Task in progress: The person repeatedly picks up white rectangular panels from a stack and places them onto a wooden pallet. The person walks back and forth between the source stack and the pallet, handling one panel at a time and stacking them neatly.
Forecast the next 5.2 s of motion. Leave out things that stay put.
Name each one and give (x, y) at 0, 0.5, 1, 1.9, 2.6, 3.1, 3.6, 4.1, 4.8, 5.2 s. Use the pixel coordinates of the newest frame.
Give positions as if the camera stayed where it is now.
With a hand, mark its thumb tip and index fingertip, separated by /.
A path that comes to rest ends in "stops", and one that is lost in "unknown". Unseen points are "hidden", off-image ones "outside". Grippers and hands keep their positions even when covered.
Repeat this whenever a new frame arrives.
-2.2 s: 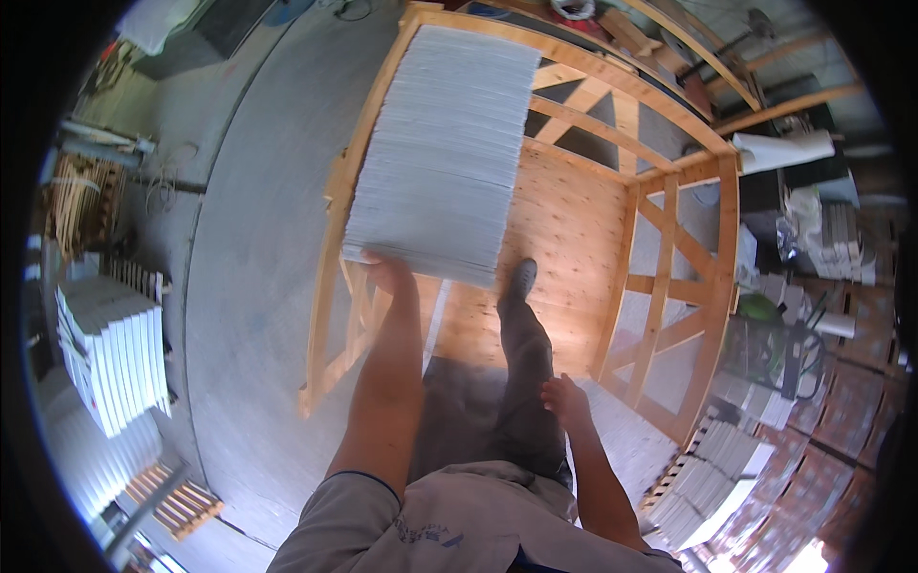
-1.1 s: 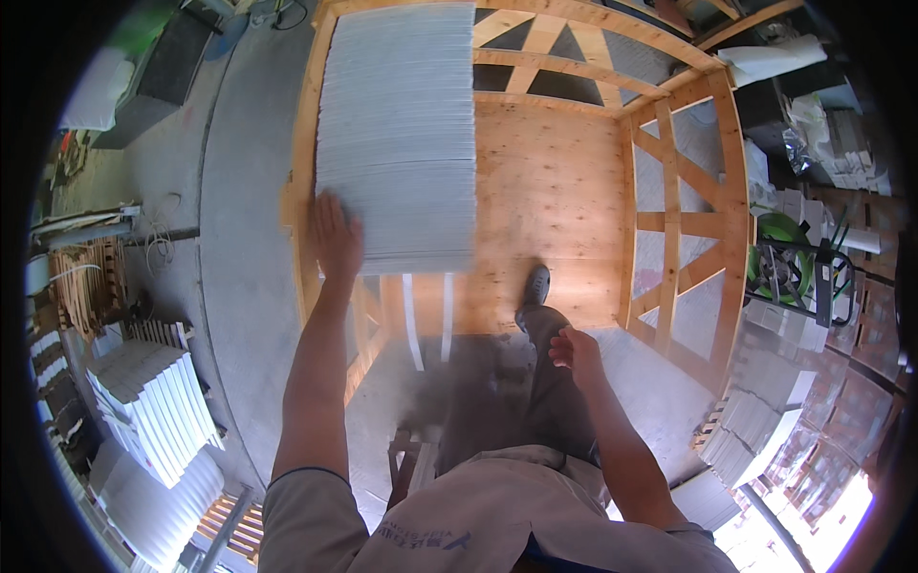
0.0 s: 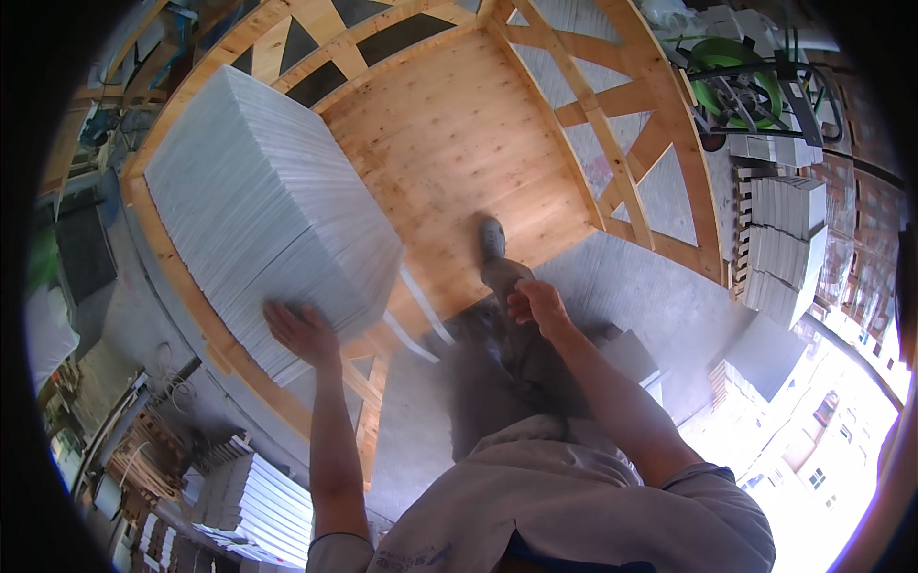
left hand: (302, 310)/(274, 304) (303, 305)/(276, 303) (326, 313)/(298, 296) (351, 339)/(333, 303) (352, 335)/(330, 303) (350, 332)/(331, 302) (351, 333)/(331, 304) (359, 336)/(333, 299) (354, 325)/(331, 299) (352, 323)/(329, 299)
right hand: (522, 283)/(516, 290) (538, 281)/(530, 287) (562, 323)/(554, 332) (548, 364)/(540, 370) (557, 368)/(547, 373) (558, 371)/(552, 370) (568, 365)/(558, 370) (580, 358)/(572, 364) (592, 363)/(586, 366) (590, 362)/(585, 366)

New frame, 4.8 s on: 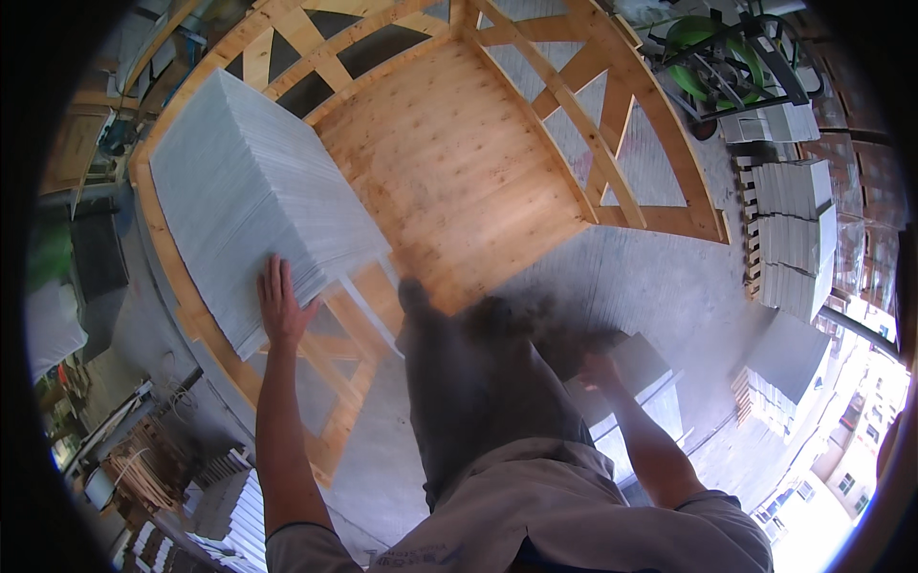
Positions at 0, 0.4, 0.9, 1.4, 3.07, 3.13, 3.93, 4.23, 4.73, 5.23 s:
left hand: (314, 296)/(287, 260) (313, 296)/(286, 261) (252, 296)/(231, 291) (254, 296)/(233, 291) (363, 272)/(350, 261) (386, 296)/(378, 281) (470, 444)/(472, 444) (548, 439)/(548, 437) (534, 455)/(537, 451) (543, 480)/(550, 470)
right hand: (588, 356)/(583, 362) (586, 356)/(580, 361) (378, 293)/(388, 292) (332, 291)/(351, 273) (574, 401)/(566, 415) (572, 399)/(566, 411) (565, 278)/(571, 283) (541, 269)/(550, 269) (491, 333)/(498, 326) (470, 353)/(478, 346)

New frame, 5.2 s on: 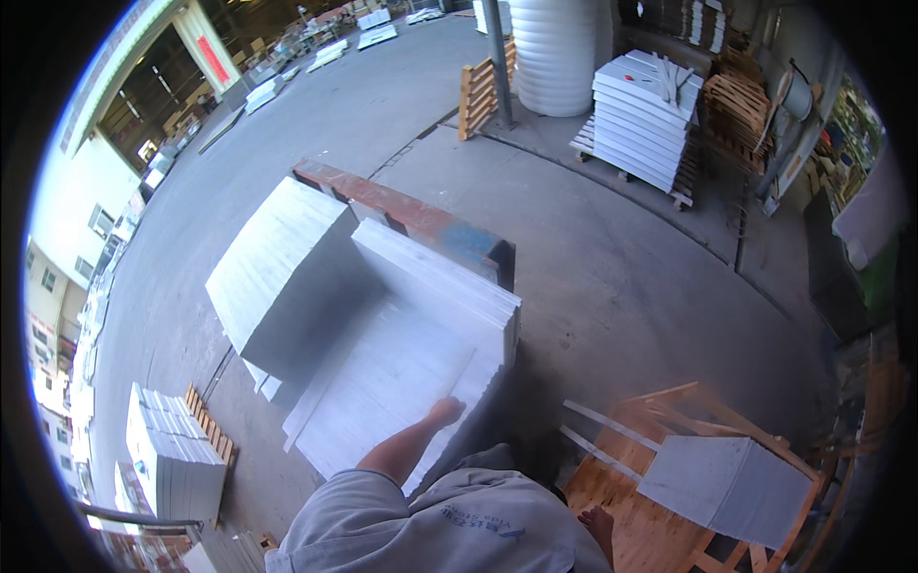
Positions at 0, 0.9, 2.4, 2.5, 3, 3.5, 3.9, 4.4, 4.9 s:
white rectangular stone panel: (429, 292) (429, 292) (426, 299) (426, 300) (422, 305) (423, 319) (424, 336) (411, 349) (462, 412)
left hand: (463, 405)/(456, 411) (411, 333)/(414, 341) (361, 239)/(358, 248) (361, 238)/(358, 247) (356, 240)/(350, 254) (371, 269)/(364, 280) (368, 285)/(368, 296) (337, 301)/(341, 309) (383, 359)/(389, 360)
right hand: (596, 507)/(590, 511) (519, 328)/(518, 341) (503, 334)/(514, 356) (502, 335)/(515, 355) (497, 339)/(507, 345) (515, 352)/(506, 369) (497, 366)/(489, 377) (472, 370)/(471, 388) (537, 440)/(538, 453)

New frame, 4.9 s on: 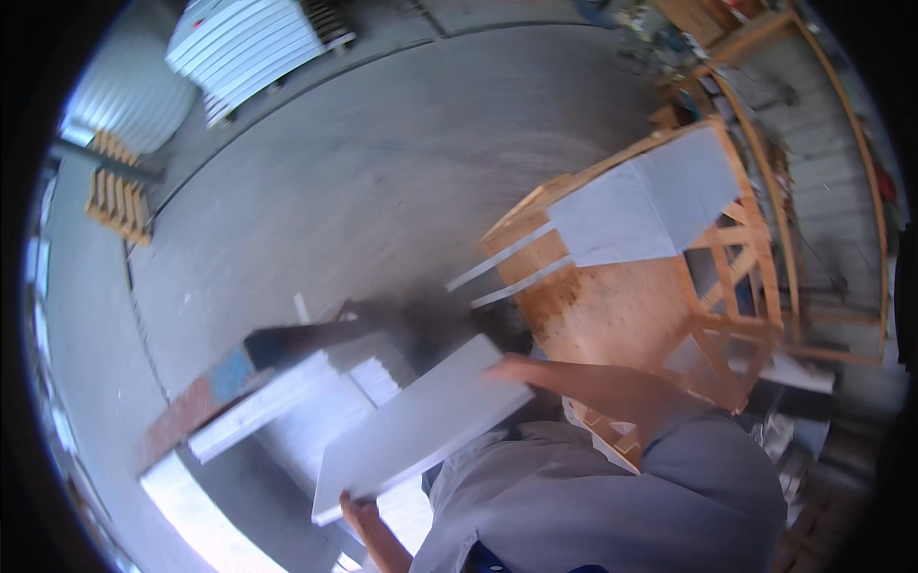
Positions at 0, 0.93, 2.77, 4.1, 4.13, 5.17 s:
white rectangular stone panel: (419, 427) (563, 372) (552, 302) (540, 288) (540, 289) (587, 258)
left hand: (342, 489)/(343, 479) (524, 318)/(518, 316) (535, 255)/(531, 262) (526, 260)/(515, 267) (528, 259)/(516, 265) (597, 203)/(584, 207)
right hand: (484, 377)/(497, 375) (626, 427)/(616, 443) (589, 327)/(578, 341) (579, 318)/(567, 327) (579, 318)/(567, 328) (612, 282)/(605, 295)

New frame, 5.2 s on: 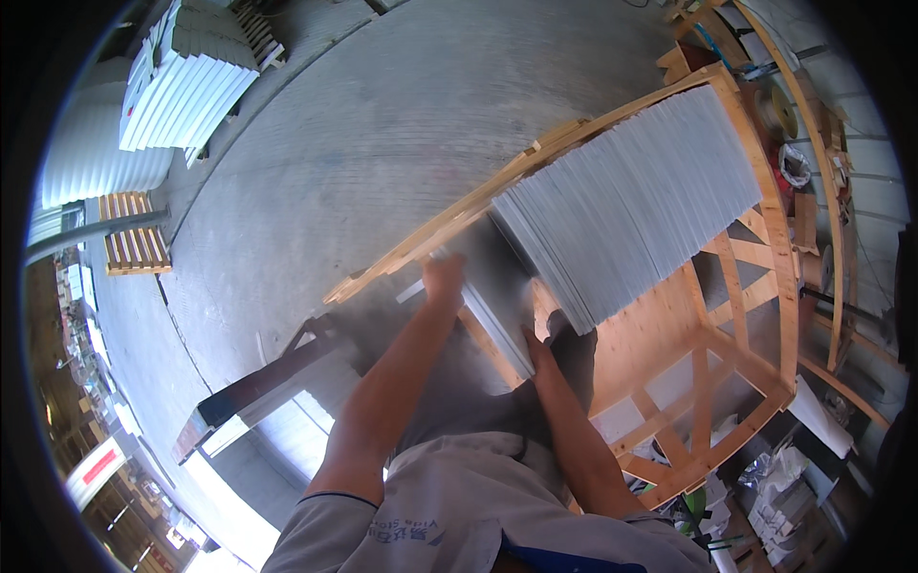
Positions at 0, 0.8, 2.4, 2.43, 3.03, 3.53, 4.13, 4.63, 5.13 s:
white rectangular stone panel: (491, 304) (515, 282) (516, 260) (520, 263) (511, 251) (483, 254) (506, 273) stops
left hand: (464, 257)/(456, 260) (491, 228)/(482, 237) (488, 290)/(491, 303) (482, 290)/(487, 304) (502, 216)/(493, 198) (463, 213)/(441, 195) (472, 213)/(456, 191) (469, 223)/(470, 192) (464, 219)/(464, 192)
right hand: (523, 332)/(522, 343) (552, 328)/(534, 332) (549, 355)/(544, 360) (556, 363)/(550, 365) (477, 468)/(473, 469) unknown

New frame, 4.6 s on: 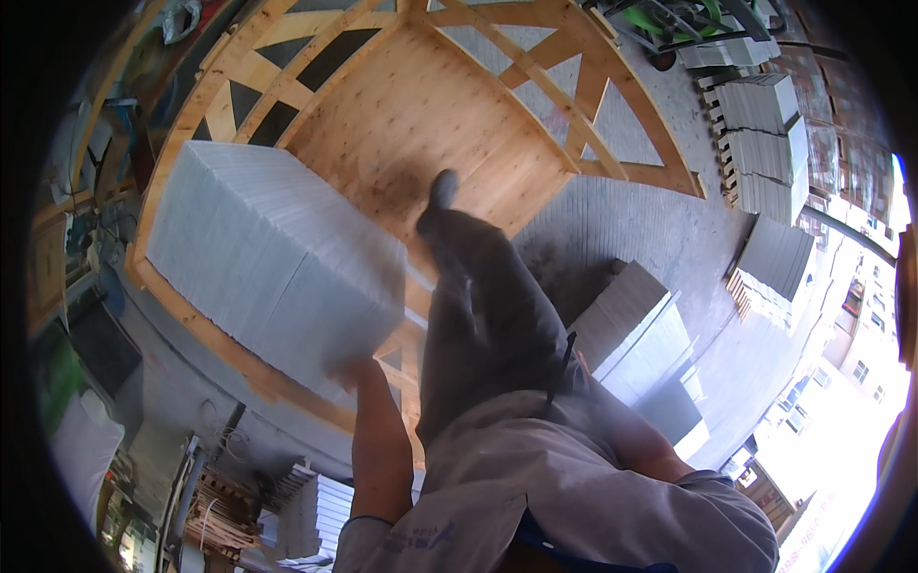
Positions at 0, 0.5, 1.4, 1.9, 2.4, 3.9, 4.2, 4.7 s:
left hand: (357, 361)/(334, 370) (356, 362)/(337, 368) (358, 356)/(357, 376) (359, 372)/(347, 368) (467, 360)/(474, 357) (590, 386)/(593, 377) (583, 417)/(582, 406) (581, 479)/(577, 465)

